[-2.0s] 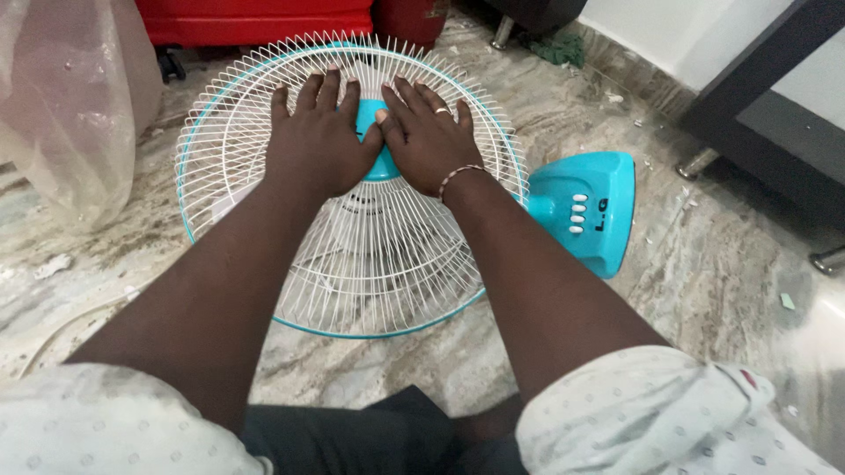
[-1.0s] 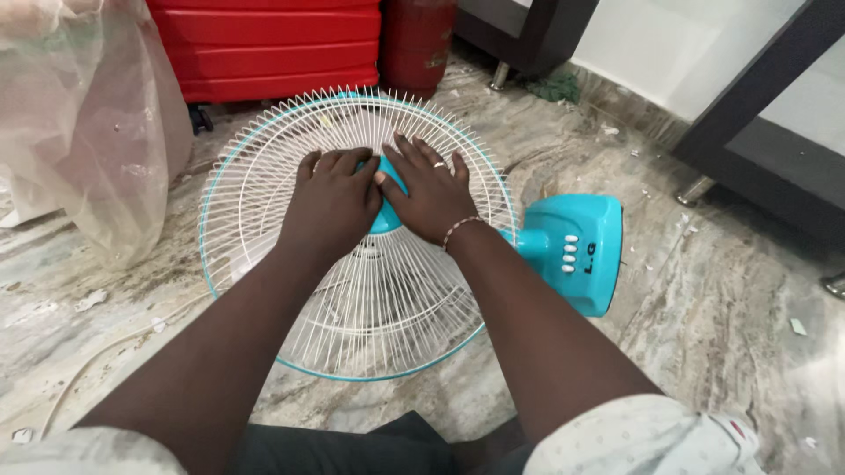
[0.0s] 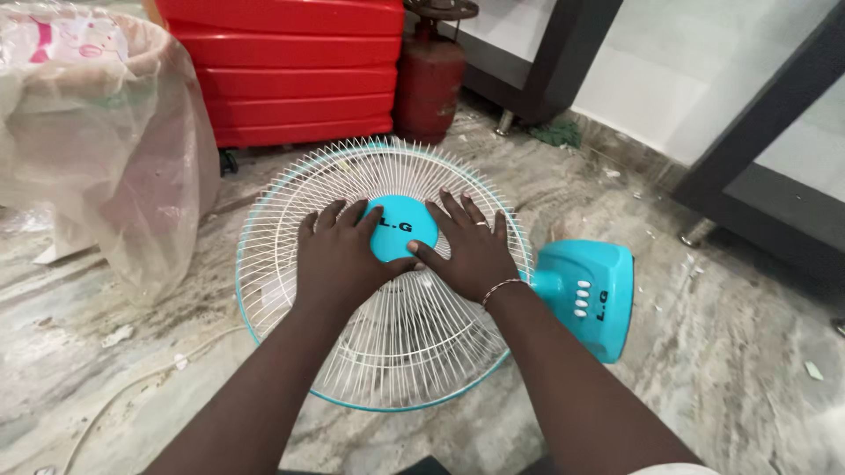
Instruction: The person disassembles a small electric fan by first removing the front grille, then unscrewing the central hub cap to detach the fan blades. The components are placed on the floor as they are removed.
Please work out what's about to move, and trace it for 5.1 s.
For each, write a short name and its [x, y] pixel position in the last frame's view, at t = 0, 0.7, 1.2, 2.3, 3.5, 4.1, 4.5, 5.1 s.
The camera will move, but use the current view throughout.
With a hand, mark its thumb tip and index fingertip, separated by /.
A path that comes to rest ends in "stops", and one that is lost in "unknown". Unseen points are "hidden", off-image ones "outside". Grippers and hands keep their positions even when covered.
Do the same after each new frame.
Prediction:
turquoise and white table fan: [399, 273] [400, 266] [399, 264] [391, 261] [414, 256] [418, 252] [436, 253] [457, 253]
yellow screwdriver: hidden [297, 311] hidden [242, 255] [253, 294] [242, 242] [282, 260] [311, 251]
left hand: [416, 270]/[375, 212] [223, 262]/[256, 262] [313, 314]/[305, 303] [247, 220]/[266, 227] [299, 285]/[267, 303] [261, 216]/[302, 227] [349, 248]/[304, 254] [378, 253]/[334, 248]
right hand: [412, 251]/[431, 205] [414, 230]/[429, 194] [420, 226]/[434, 192] [533, 250]/[521, 244] [429, 226]/[468, 207] [437, 229]/[461, 194] [482, 222]/[487, 189] [402, 188]/[446, 161]

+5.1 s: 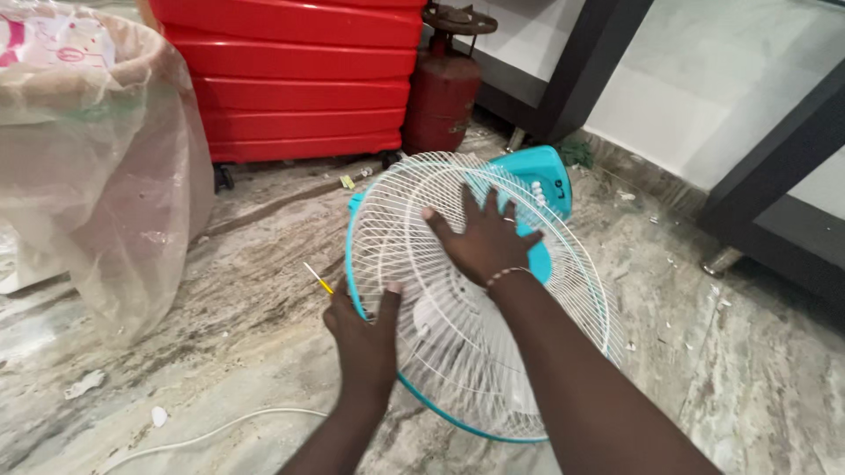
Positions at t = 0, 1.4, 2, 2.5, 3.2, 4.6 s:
turquoise and white table fan: [482, 288] [482, 275] [480, 271] [481, 265] [505, 267] [500, 265]
yellow screwdriver: [326, 286] [339, 219] [336, 222] [325, 247] [362, 222] [372, 260]
left hand: [397, 287]/[345, 278] [431, 231]/[356, 215] [409, 241]/[344, 231] [404, 251]/[338, 246] [387, 235]/[355, 209] [375, 274]/[380, 273]
right hand: [424, 215]/[468, 185] [438, 229]/[451, 190] [421, 233]/[439, 194] [425, 245]/[433, 200] [458, 219]/[467, 187] [460, 213]/[469, 180]

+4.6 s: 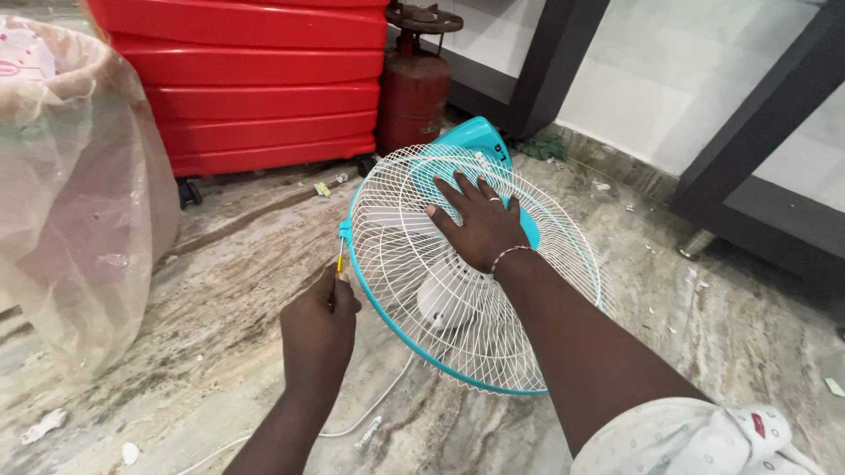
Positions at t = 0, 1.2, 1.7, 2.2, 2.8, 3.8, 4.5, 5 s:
yellow screwdriver: [339, 265] [338, 267] [337, 268] [334, 271] [330, 265] [330, 254] stops
left hand: [343, 279]/[349, 278] [343, 281]/[341, 284] [342, 280]/[342, 285] [329, 273]/[351, 275] [331, 272]/[321, 275] [328, 257]/[331, 278] [323, 259]/[322, 271] [330, 256]/[326, 280]

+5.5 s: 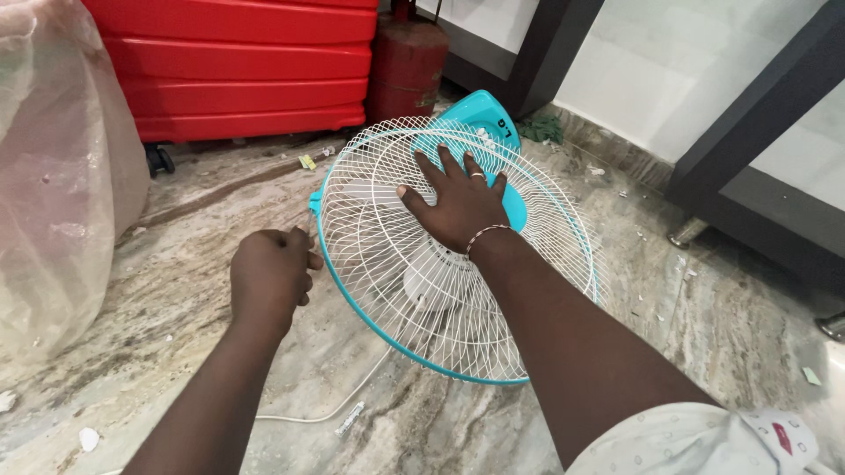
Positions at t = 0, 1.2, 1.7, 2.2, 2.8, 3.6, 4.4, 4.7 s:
turquoise and white table fan: [456, 244] [459, 244] [491, 245] [534, 246] [577, 241] [606, 236] [584, 237] [595, 241]
yellow screwdriver: hidden [316, 219] [316, 221] [457, 193] [492, 211] [639, 203] [591, 230] [586, 228]
left hand: [302, 235]/[312, 254] [317, 226]/[318, 244] [345, 222]/[351, 217] [476, 184]/[466, 150] [486, 177]/[492, 174] [563, 232]/[534, 146] [524, 204]/[536, 164] [536, 206]/[545, 167]
right hand: [400, 193]/[419, 154] [411, 194]/[425, 154] [494, 190]/[494, 156] [548, 193]/[548, 162] [517, 222]/[516, 178] [638, 221]/[665, 164] [592, 238]/[585, 214] [587, 239]/[579, 218]

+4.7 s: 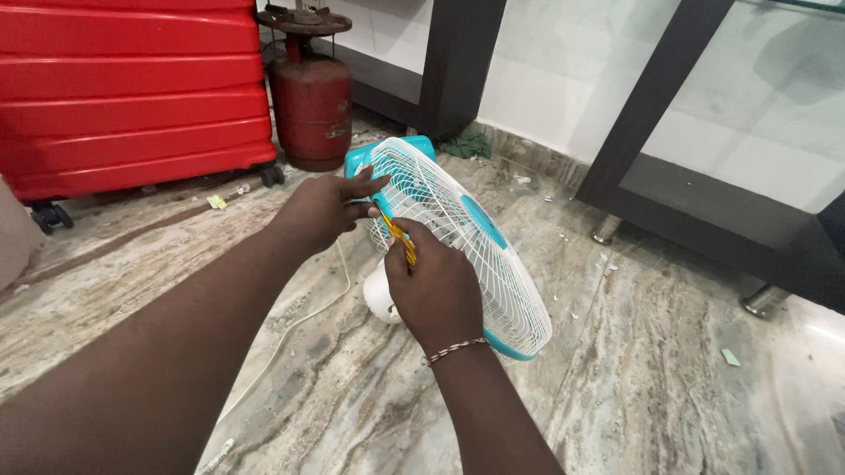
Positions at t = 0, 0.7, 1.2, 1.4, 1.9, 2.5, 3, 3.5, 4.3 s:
left hand: [379, 217]/[389, 178] [376, 220]/[390, 182] [377, 220]/[385, 184] [369, 220]/[373, 186] [365, 220]/[382, 182] [366, 211]/[382, 181] [366, 210]/[385, 178] [364, 215]/[380, 183] [362, 215]/[378, 186]
right hand: [394, 244]/[394, 225] [398, 229]/[386, 238] [394, 229]/[388, 236] [386, 236]/[392, 227] [392, 247]/[394, 219] [399, 229]/[381, 240] [393, 231]/[380, 253] [397, 230]/[379, 239] [394, 229]/[380, 245]

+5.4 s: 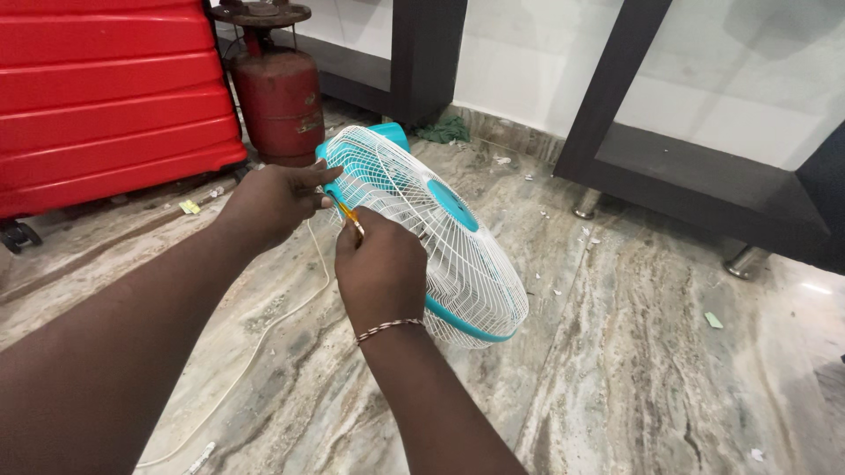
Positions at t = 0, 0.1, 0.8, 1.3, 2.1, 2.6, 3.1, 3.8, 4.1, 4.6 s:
right hand: [345, 226]/[354, 235] [343, 226]/[351, 234] [341, 226]/[349, 212] [346, 228]/[346, 211] [337, 232]/[333, 213] [348, 232]/[346, 216] [335, 228]/[341, 214] [339, 230]/[334, 209] [342, 235]/[329, 206] [339, 232]/[337, 205]

